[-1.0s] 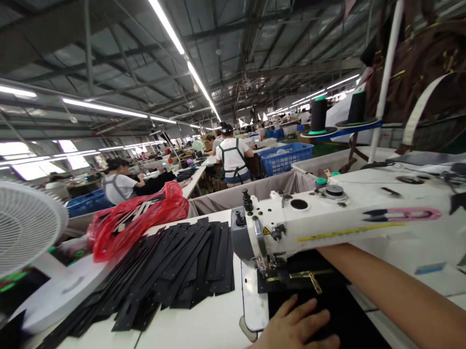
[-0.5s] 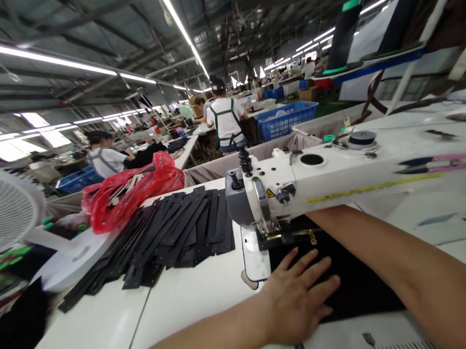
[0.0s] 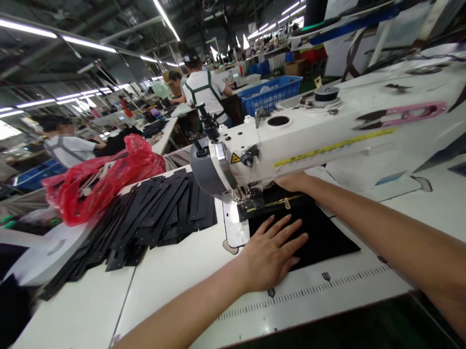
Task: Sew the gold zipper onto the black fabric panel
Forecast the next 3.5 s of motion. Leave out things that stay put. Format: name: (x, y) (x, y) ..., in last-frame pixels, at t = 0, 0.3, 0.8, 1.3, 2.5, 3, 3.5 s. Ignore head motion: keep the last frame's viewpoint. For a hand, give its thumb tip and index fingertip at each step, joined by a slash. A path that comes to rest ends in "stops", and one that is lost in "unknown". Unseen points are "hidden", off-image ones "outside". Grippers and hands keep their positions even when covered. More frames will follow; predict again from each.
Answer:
black fabric panel with gold zipper and trim: (302, 225) (294, 234) (295, 229) (292, 225) (291, 223) stops
left hand: (299, 261)/(309, 237) (248, 233)/(253, 223) (239, 216)/(243, 216) (244, 220)/(248, 217) (243, 213)/(246, 215) (242, 215)/(246, 216) (239, 218)/(243, 212)

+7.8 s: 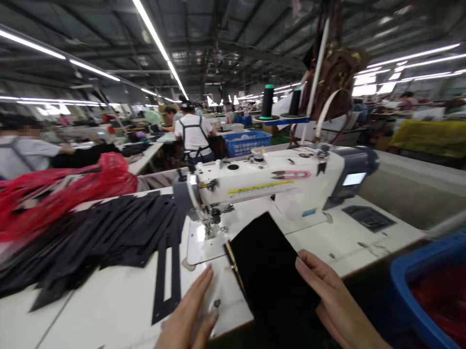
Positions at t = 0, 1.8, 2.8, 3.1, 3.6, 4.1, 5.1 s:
black fabric panel with gold zipper: (273, 276) (256, 295) (241, 281) (246, 277) (239, 277) (234, 280) (237, 282)
left hand: (205, 312)/(211, 275) (219, 307)/(221, 291) (225, 305)/(220, 243) (225, 307)/(220, 243) (216, 315)/(215, 247) (217, 316)/(215, 244) (213, 312)/(213, 262)
right hand: (298, 263)/(300, 278) (237, 237)/(235, 235) (249, 252)/(257, 248) (251, 235)/(260, 230) (244, 233)/(250, 229) (233, 261)/(230, 233) (235, 254)/(240, 238)

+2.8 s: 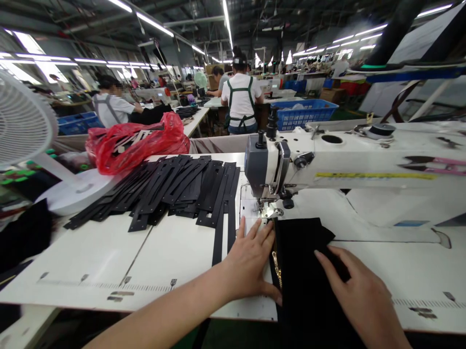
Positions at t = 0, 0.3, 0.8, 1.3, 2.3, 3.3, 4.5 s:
black fabric panel with gold zipper: (309, 281) (315, 279) (307, 276) (302, 279) (306, 283) (309, 269) (306, 263)
black slotted trim strip: (225, 233) (225, 233) (225, 233) (225, 233) (225, 233) (239, 263) (267, 266)
left hand: (292, 302)/(281, 229) (290, 302)/(280, 229) (278, 304)/(274, 230) (281, 306)/(274, 228) (283, 307)/(275, 248) (220, 310)/(236, 279) (259, 240)/(267, 230)
right hand: (323, 253)/(327, 248) (327, 234)/(330, 227) (318, 229)/(320, 223) (301, 256)/(301, 224) (301, 248)/(306, 230) (283, 257)/(275, 232) (279, 253)/(268, 228)

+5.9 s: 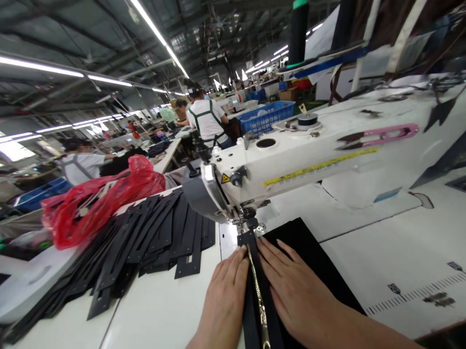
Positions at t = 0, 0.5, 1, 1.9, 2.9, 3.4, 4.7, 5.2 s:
black fabric panel with gold zipper: (300, 289) (293, 275) (294, 266) (289, 268) (289, 272) (286, 257) (278, 232) (275, 228)
black slotted trim strip: (257, 296) (259, 286) (259, 278) (260, 285) (261, 283) (259, 267) (252, 240) (251, 239)
left hand: (241, 275)/(251, 259) (248, 269)/(253, 256) (249, 262)/(253, 248) (243, 253)/(249, 239) (244, 250)/(250, 240) (243, 245)/(248, 239) (238, 243)/(245, 239) (237, 252)/(245, 240)
right hand: (270, 281)/(248, 252) (271, 279)/(246, 259) (270, 270)/(247, 252) (266, 257)/(246, 239) (262, 256)/(247, 239) (261, 246)/(241, 233) (260, 238)/(243, 230) (255, 233)/(251, 238)

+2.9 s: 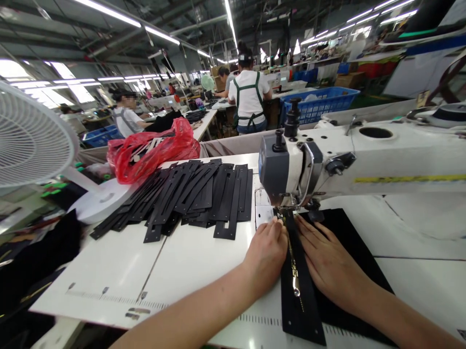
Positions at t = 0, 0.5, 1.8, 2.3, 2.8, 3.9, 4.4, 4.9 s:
black fabric panel with gold zipper: (331, 273) (330, 259) (326, 232) (323, 228) (327, 230) (327, 229) (322, 223) (321, 217)
black slotted trim strip: (295, 271) (294, 257) (290, 230) (290, 229) (292, 232) (290, 230) (289, 224) (287, 220)
left hand: (282, 237)/(289, 229) (281, 232)/(287, 228) (276, 228)/(284, 227) (275, 236)/(285, 229) (283, 239)/(289, 234) (284, 241)/(288, 237) (281, 231)/(284, 230) (276, 230)/(283, 226)
right hand: (301, 248)/(286, 228) (302, 240)/(283, 220) (301, 232)/(284, 218) (298, 225)/(290, 228) (297, 216)/(295, 220) (304, 246)/(285, 240) (301, 233)/(284, 232) (299, 223)/(286, 225)

